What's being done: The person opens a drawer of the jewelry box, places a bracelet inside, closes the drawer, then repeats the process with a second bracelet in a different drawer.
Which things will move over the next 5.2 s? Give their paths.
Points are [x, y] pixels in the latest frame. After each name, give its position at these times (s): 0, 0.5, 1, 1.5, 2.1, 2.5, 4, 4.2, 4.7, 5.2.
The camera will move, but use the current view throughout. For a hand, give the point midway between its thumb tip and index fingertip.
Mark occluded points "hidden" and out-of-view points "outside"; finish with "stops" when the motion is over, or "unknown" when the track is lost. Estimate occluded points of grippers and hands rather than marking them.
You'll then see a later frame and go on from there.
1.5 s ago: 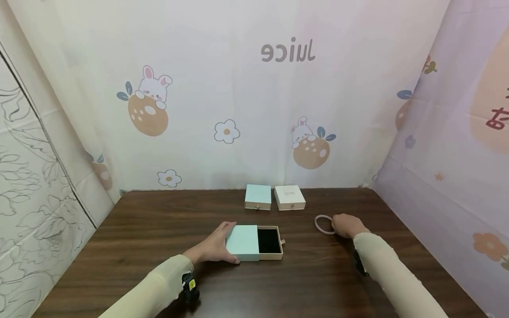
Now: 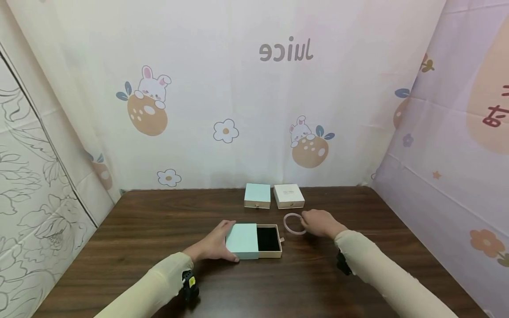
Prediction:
pale lilac bangle bracelet: [295, 223] [284, 227] [275, 233] [271, 235] [268, 236] stops
right hand: [312, 224] [301, 226] [294, 230] [289, 231] [287, 232] [285, 233] stops

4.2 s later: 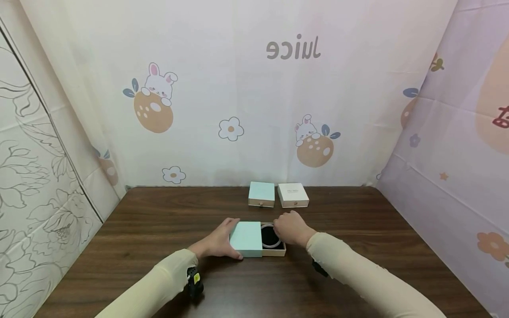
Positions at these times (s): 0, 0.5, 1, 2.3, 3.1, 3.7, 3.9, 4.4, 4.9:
right hand: [287, 231] [288, 232] [286, 232] [292, 242] [289, 241] [285, 241] [283, 241] [279, 241] [277, 241]

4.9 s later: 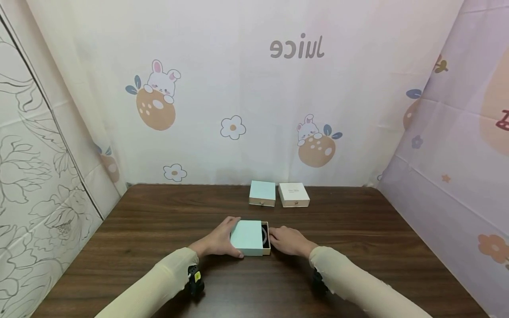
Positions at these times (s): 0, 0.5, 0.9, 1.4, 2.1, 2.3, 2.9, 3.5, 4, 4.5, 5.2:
mint green drawer jewelry box: [250, 238] [249, 238] [248, 237] [247, 237] [246, 237] [247, 237] [246, 237] [246, 235] [250, 231] [249, 232] [241, 217]
left hand: [250, 236] [250, 236] [250, 236] [250, 236] [241, 237] [240, 241] [245, 244] [244, 238] [242, 230] [238, 225] [237, 215]
right hand: [277, 241] [276, 240] [273, 240] [270, 240] [270, 224] [268, 226] [267, 228] [271, 231] [276, 236] [273, 244] [265, 232]

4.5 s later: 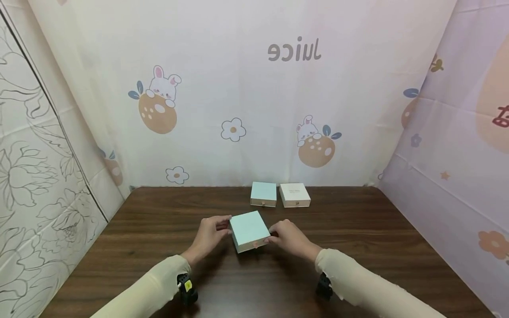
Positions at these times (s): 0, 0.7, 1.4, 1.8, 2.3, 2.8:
mint green drawer jewelry box: [250, 231] [242, 217] [233, 200] [232, 193] [232, 188] hidden
left hand: [239, 225] [238, 215] [229, 201] [229, 193] [229, 188] unknown
right hand: [274, 243] [266, 232] [254, 214] [252, 206] [249, 200] unknown

